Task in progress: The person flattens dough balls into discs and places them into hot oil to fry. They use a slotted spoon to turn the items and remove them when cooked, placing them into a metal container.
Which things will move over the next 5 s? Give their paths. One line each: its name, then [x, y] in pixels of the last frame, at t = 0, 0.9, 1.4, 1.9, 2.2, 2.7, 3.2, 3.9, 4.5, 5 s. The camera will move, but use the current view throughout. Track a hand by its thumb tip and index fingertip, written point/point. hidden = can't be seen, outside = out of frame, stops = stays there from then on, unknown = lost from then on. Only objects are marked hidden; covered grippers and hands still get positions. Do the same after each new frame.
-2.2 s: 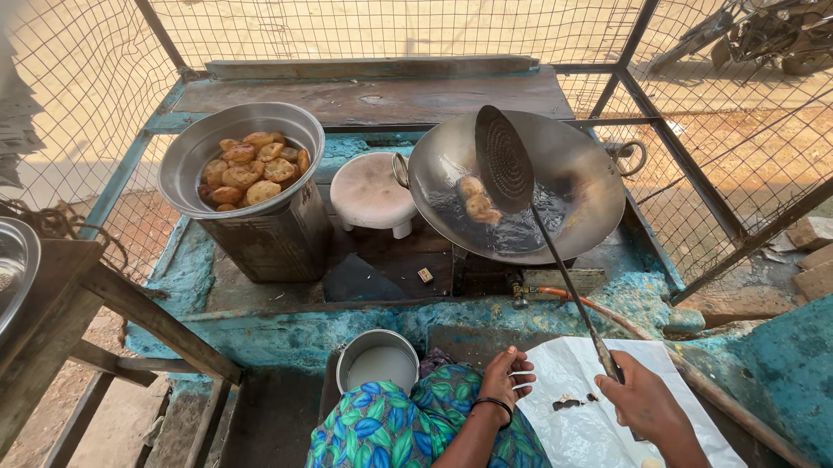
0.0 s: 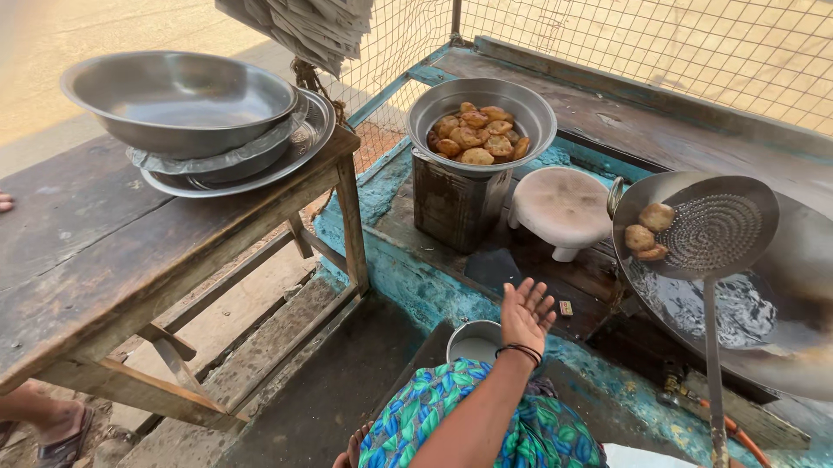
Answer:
slotted metal spoon: [709, 286] [707, 290] [712, 293] [712, 297] [721, 300] [719, 217] [709, 165] outside outside outside
bunch of fried dough discs: [648, 231] [650, 230] [653, 233] [657, 230] [658, 233] [653, 127] [514, 116] stops
left hand: [506, 286]/[531, 280] [610, 352]/[610, 363] [604, 345]/[605, 358] [602, 344]/[603, 356] [597, 342]/[599, 353] [602, 334]/[602, 344] [598, 330]/[597, 338] [560, 328]/[562, 334] [572, 325]/[575, 334] [571, 324]/[575, 331]
right hand: [678, 434]/[693, 436] outside/[704, 467] outside/[713, 466] outside/[724, 462] outside [727, 413]/[712, 393] [706, 308]/[695, 295] outside outside outside

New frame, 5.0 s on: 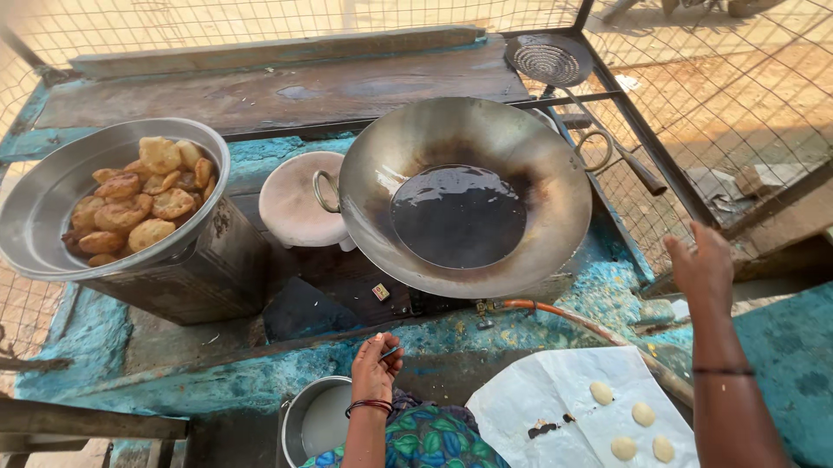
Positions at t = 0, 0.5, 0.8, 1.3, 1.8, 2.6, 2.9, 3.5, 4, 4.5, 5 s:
pale dough piece: [601, 391] [601, 391] [601, 391] [601, 391] [601, 391] [601, 391] [601, 391] [589, 400] outside outside outside
left hand: [378, 336]/[386, 338] [388, 345]/[402, 350] [385, 361]/[399, 362] [375, 373]/[392, 370] [379, 366]/[397, 367] [370, 372]/[388, 371] [381, 367]/[398, 366] [410, 367]/[419, 372] [426, 368]/[433, 375] [426, 377]/[435, 385] [425, 379]/[436, 386]
right hand: [667, 239]/[695, 224] outside [608, 456]/[634, 431] [541, 466]/[577, 439] outside outside/[579, 464] [562, 414]/[567, 395] [589, 382]/[591, 382] [546, 467]/[548, 441] [555, 463]/[562, 431] outside/[558, 440]

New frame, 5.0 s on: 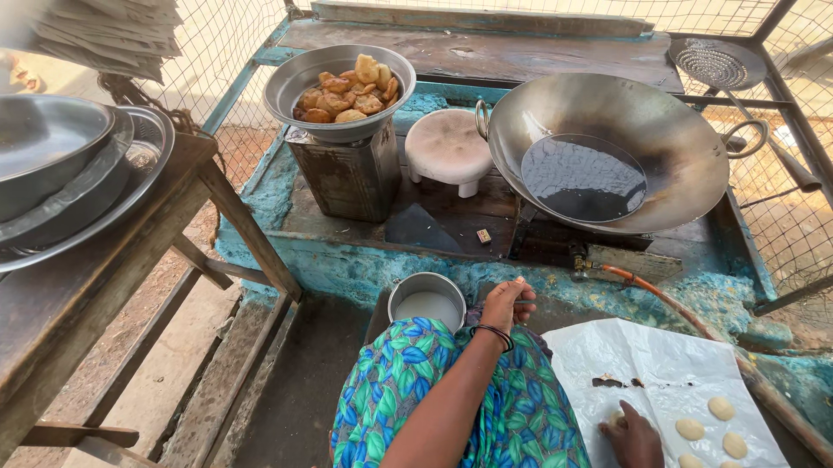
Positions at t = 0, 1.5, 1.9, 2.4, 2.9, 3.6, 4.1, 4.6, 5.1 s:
pale dough piece: [616, 421] hidden [615, 405] [621, 409] [632, 414] stops
pale dough piece: [690, 461] [690, 461] [690, 461] [690, 461] [690, 461] [690, 461] [683, 452] outside outside
left hand: [519, 279]/[525, 291] [570, 327]/[575, 333] stops
right hand: [597, 421]/[621, 395] [582, 411]/[626, 392] [593, 414]/[636, 402] [585, 443]/[624, 420] outside outside [685, 456]/[701, 448] outside/[662, 467] outside

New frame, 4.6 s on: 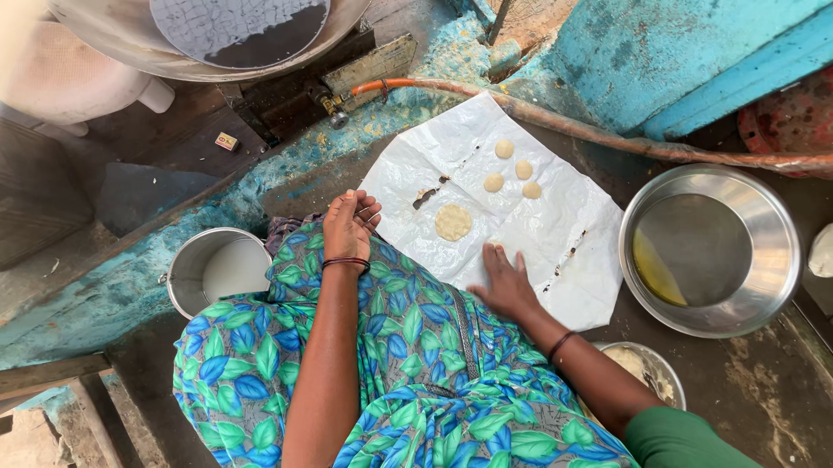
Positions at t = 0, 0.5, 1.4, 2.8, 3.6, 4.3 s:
pale dough piece: [493, 248] [494, 249] [486, 262] [492, 260] stops
pale dough piece: [531, 190] [531, 190] [531, 190] [531, 190] [531, 190] [542, 225]
left hand: [350, 196]/[362, 198] [351, 197]/[360, 199] [356, 194]/[364, 196] [370, 194]/[375, 197] stops
right hand: [476, 279]/[493, 240] [493, 260]/[494, 240] [481, 294]/[493, 254] [490, 302]/[504, 257] [536, 233]/[563, 207] [540, 230]/[559, 206]

